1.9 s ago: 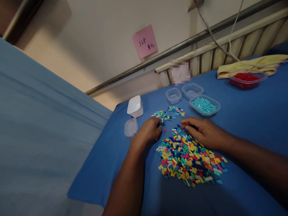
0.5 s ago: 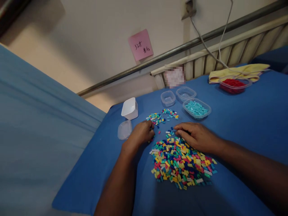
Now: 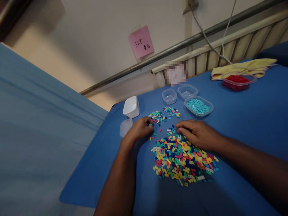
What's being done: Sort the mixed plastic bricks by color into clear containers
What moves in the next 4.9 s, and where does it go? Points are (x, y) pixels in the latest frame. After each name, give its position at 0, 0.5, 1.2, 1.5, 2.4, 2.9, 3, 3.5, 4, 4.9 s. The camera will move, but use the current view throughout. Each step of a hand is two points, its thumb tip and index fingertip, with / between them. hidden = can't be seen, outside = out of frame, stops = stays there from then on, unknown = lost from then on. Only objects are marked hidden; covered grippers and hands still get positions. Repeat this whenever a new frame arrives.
small light blue brick: (152, 124) (169, 108) hidden hidden hidden hidden hidden hidden hidden hidden
left hand: (151, 129)/(153, 126) (171, 110)/(169, 107) (177, 103)/(182, 102) (171, 123)/(180, 115) (167, 120)/(173, 116) (171, 118)/(174, 117) (170, 118)/(173, 117) (171, 120)/(174, 121) (169, 122)/(173, 121) (177, 114)/(180, 114)
right hand: (179, 130)/(173, 129) (179, 128)/(172, 128) (179, 127)/(173, 127) (180, 127)/(174, 127) (182, 128)/(178, 128) (182, 129)/(177, 128) (181, 129)/(177, 128) (182, 130)/(177, 129) (181, 128)/(176, 128) (182, 125)/(177, 126)

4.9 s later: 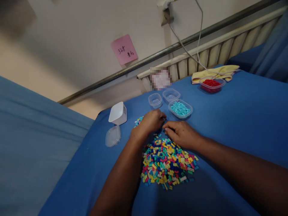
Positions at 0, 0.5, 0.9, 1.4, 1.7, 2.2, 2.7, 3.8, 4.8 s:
small light blue brick: hidden hidden (161, 135) (161, 125) (177, 106) hidden hidden hidden hidden
left hand: (162, 120)/(166, 119) (158, 123)/(161, 122) (156, 137)/(162, 137) (160, 128)/(161, 126) (177, 110)/(178, 108) (154, 120)/(157, 115) (154, 132)/(157, 129) (168, 136)/(163, 123) (138, 136)/(142, 134)

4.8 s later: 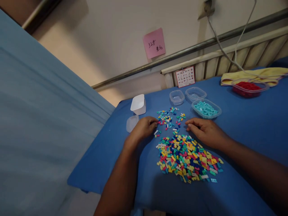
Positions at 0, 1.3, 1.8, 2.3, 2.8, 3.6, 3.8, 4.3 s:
small light blue brick: hidden hidden hidden hidden (167, 126) (178, 115) (198, 101) hidden
left hand: (157, 125)/(160, 125) (152, 124)/(159, 123) (162, 130)/(164, 130) (166, 135)/(169, 133) (166, 128)/(168, 128) (180, 117)/(178, 117) (198, 103)/(197, 104) (168, 126)/(173, 122)

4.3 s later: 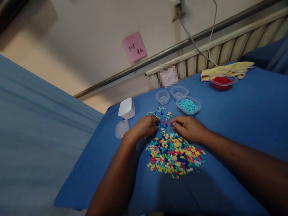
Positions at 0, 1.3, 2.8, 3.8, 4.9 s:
left hand: (156, 128)/(161, 123) (175, 102)/(177, 102) (167, 122)/(168, 121) (163, 120)/(172, 114) unknown

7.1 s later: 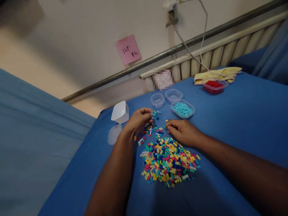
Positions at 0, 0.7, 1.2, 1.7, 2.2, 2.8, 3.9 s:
left hand: (154, 116)/(151, 113) (157, 110)/(159, 109) (137, 131)/(142, 130) (148, 130)/(154, 129) (142, 127)/(146, 127) (144, 129)/(147, 131) (145, 116)/(147, 116)

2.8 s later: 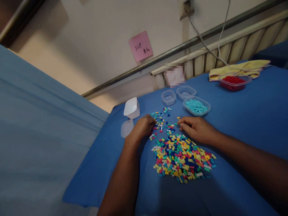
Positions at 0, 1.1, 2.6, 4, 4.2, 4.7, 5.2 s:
small light blue brick: hidden hidden hidden (154, 118) (153, 118) (185, 99) hidden
left hand: (154, 124)/(157, 126) (155, 111)/(158, 111) (153, 108)/(155, 107) (153, 120)/(153, 120) (154, 120)/(153, 119) (186, 102)/(185, 100) (157, 111)/(161, 108)

